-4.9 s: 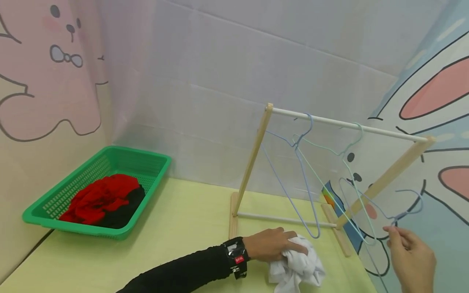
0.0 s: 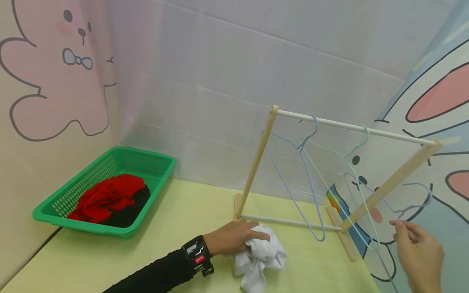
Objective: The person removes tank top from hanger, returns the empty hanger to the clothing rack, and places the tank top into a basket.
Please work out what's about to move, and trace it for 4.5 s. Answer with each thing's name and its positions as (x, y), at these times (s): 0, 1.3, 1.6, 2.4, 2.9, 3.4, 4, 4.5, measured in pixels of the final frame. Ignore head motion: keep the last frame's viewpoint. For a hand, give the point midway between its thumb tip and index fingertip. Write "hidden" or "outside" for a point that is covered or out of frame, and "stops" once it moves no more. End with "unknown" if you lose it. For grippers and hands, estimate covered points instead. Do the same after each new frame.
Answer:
white tank top: (261, 255) (234, 234) (227, 228) (199, 201) (182, 182) (156, 170) (140, 163) hidden
blue wire hanger: (386, 222) (385, 216) (385, 214) (380, 204) (379, 196) (383, 180) (381, 173) hidden
left hand: (259, 245) (230, 223) (224, 219) (195, 193) (175, 174) (149, 163) (132, 156) unknown
right hand: (398, 221) (398, 214) (397, 212) (396, 203) (393, 194) (398, 177) (395, 168) unknown

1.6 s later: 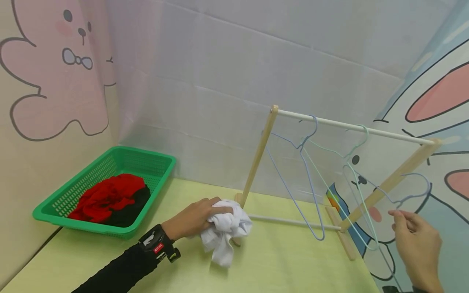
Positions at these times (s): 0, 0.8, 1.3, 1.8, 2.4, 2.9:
white tank top: (227, 228) (199, 201) (182, 182) (157, 169) (140, 163) hidden
blue wire hanger: (384, 213) (380, 204) (379, 195) (383, 180) (380, 173) hidden
left hand: (224, 219) (195, 192) (176, 174) (149, 163) (132, 156) unknown
right hand: (397, 212) (395, 203) (393, 193) (398, 176) (394, 167) unknown

